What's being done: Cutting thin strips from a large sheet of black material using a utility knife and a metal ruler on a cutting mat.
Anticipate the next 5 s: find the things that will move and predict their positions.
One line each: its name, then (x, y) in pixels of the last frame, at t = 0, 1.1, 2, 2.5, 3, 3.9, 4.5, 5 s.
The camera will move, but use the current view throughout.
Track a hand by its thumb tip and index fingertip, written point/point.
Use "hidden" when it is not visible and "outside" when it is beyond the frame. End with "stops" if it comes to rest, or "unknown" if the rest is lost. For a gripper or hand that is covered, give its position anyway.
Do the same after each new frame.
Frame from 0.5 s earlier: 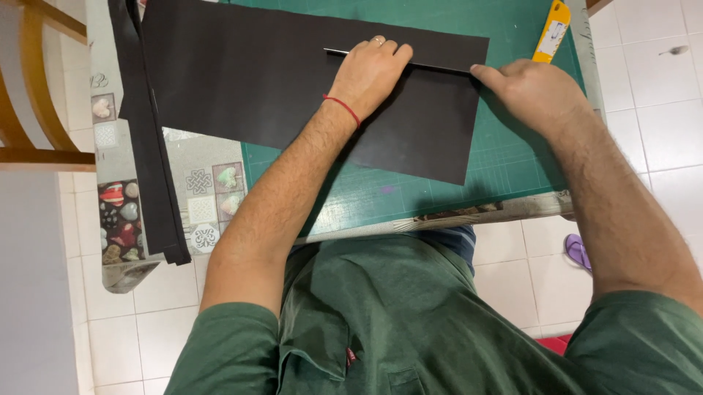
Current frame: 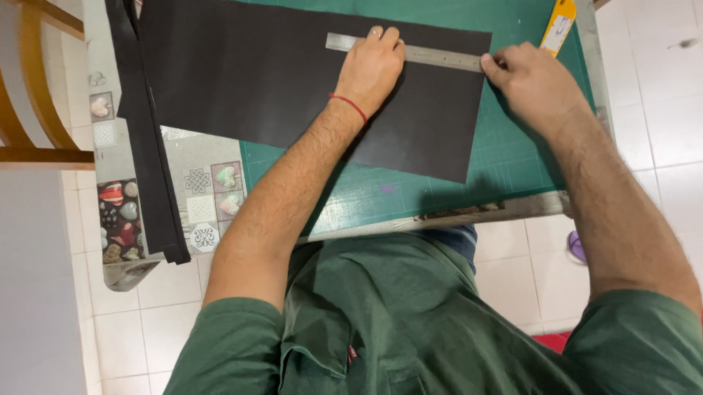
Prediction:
large black sheet: (310, 80) (310, 80) (310, 80) (308, 98) (333, 105) (374, 122) (394, 121) (394, 121)
metal ruler: (414, 54) (415, 40) (417, 36) (419, 69) (454, 107) (374, 98) (318, 110) (318, 117)
left hand: (387, 53)/(391, 57) (381, 33)/(395, 40) (388, 49)/(398, 34) (400, 124)/(349, 74) (411, 149)/(387, 88) (367, 141)/(311, 92) (325, 131)/(306, 128) (323, 124)/(297, 95)
right hand: (505, 78)/(486, 54) (527, 69)/(488, 44) (500, 53)/(497, 41) (503, 99)/(505, 89) (517, 166)/(525, 150) (450, 167)/(448, 153) (384, 142)/(377, 132) (369, 169)/(365, 143)

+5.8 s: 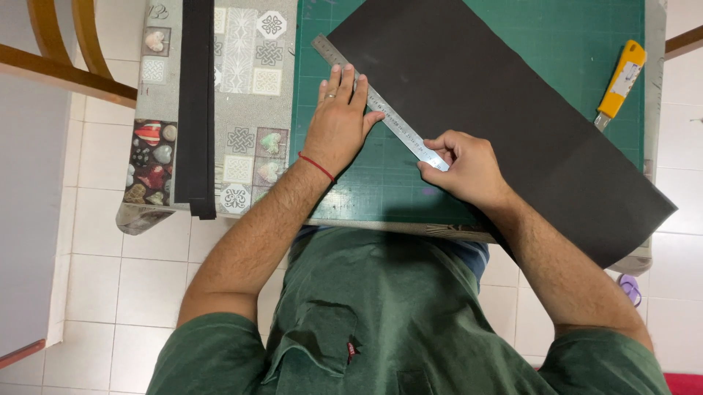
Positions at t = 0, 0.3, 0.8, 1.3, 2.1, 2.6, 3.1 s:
metal ruler: (380, 104) (381, 104) (381, 106) (382, 107) (377, 98) (379, 88) (377, 85)
yellow utility knife: (621, 83) (621, 83) (621, 83) (621, 83) (622, 85) (458, 10) (358, 27)
left hand: (383, 114)/(363, 77) (384, 114)/(362, 79) (387, 117)/(361, 77) (392, 120)/(360, 76) (406, 128)/(344, 57) (411, 123)/(340, 41) (402, 122)/(339, 37)
right hand: (422, 167)/(428, 156) (423, 167)/(427, 152) (429, 171)/(432, 150) (429, 167)/(430, 150) (628, 69)/(616, 67) (455, 33)/(465, 10) (363, 41)/(357, 12)

